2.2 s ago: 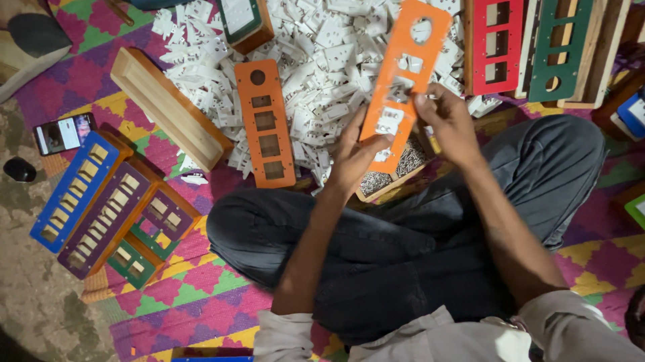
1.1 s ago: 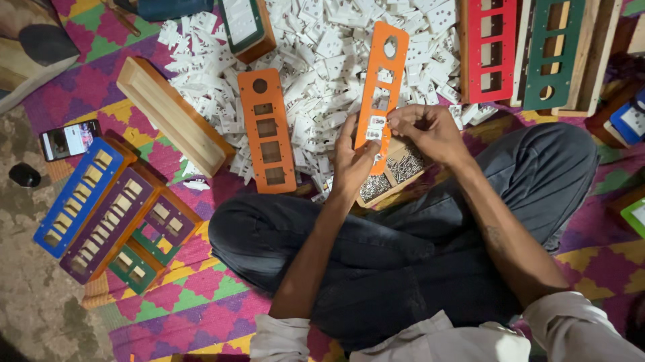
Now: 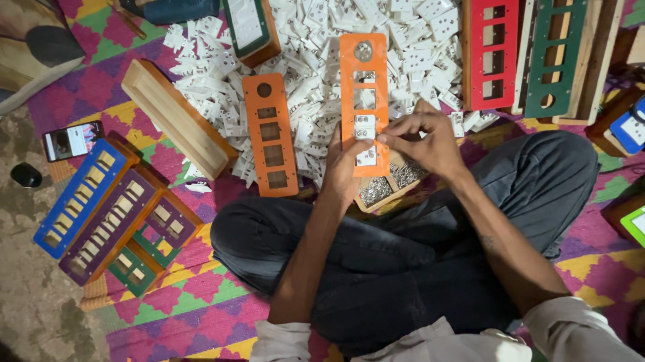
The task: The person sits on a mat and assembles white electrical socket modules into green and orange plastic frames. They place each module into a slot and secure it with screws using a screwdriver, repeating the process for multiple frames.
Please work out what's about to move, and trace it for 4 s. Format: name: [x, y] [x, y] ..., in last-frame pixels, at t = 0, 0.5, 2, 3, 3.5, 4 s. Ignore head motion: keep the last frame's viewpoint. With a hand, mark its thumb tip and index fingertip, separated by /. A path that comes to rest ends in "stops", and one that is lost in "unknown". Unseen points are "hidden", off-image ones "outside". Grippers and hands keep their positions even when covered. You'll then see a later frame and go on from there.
orange plastic switchboard frame: [365, 105] [358, 123] [377, 131] [349, 125] [370, 131] [363, 134]
white socket module: hidden hidden [377, 130] [350, 120] [371, 131] [363, 128]
left hand: [370, 141]/[359, 116] [367, 130]/[359, 121] [383, 145]/[373, 121] [357, 134]/[351, 120] [374, 142]/[370, 121] [371, 142]/[366, 128]
right hand: [385, 136]/[393, 132] [426, 71]/[412, 56] [399, 131]/[386, 129] [380, 182]/[371, 172] [388, 135]/[385, 129] [380, 141]/[385, 125]

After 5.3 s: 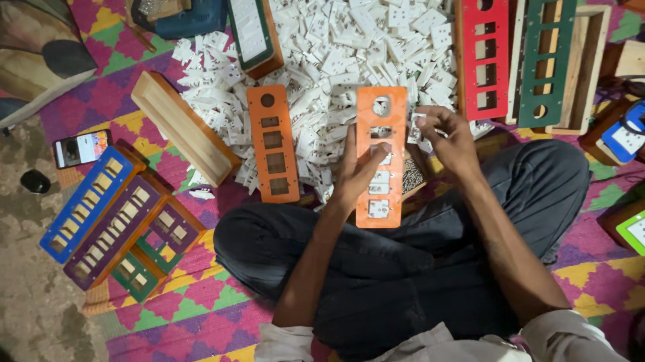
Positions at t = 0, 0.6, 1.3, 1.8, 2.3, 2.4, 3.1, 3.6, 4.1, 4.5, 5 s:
orange plastic switchboard frame: [380, 157] [380, 154] [385, 156] [367, 150] [364, 155] [368, 157] [375, 162] [371, 162] [396, 160] [351, 120] [358, 127]
white socket module: [381, 154] [380, 152] [386, 155] [368, 149] [366, 153] [370, 155] [376, 160] [372, 159] [406, 150] [354, 133] [360, 138]
small white switch module: [418, 121] [380, 131] [387, 134] [366, 128] [363, 132] [369, 134] [374, 135] [368, 135] [419, 132] [364, 157] [367, 161]
left hand: [387, 146]/[370, 120] [385, 144]/[377, 120] [392, 149]/[389, 129] [372, 143]/[373, 129] [372, 144]/[369, 127] [375, 146]/[373, 128] [380, 149]/[379, 135] [375, 148]/[371, 138] [351, 132]/[373, 123] [363, 135]/[349, 111] [374, 138]/[360, 117]
right hand: [420, 124]/[419, 111] [410, 161]/[405, 152] [412, 134]/[402, 131] [380, 201]/[370, 182] [397, 152]/[399, 149] [402, 134]/[399, 131] [389, 143]/[395, 134] [386, 152]/[392, 139] [436, 98]/[426, 106] [407, 170]/[404, 163] [390, 159]/[388, 144]

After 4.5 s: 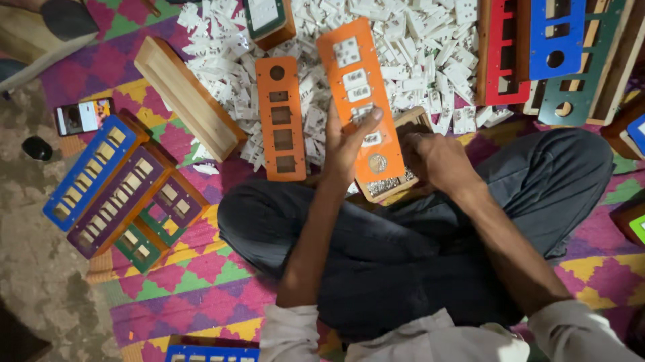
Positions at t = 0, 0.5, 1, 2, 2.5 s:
orange plastic switchboard frame: [361, 101] [367, 108] [358, 112] [368, 105] [343, 103]
white socket module: [363, 114] [368, 120] [361, 122] [371, 119] [350, 114]
left hand: [373, 116]/[358, 91] [383, 120]/[369, 98] [374, 117]/[357, 98] [386, 117]/[369, 96] [365, 108]/[337, 89]
right hand: [414, 156]/[410, 149] [397, 143]/[396, 128] [417, 158]/[409, 150] [397, 140]/[393, 145] [385, 187]/[386, 182]

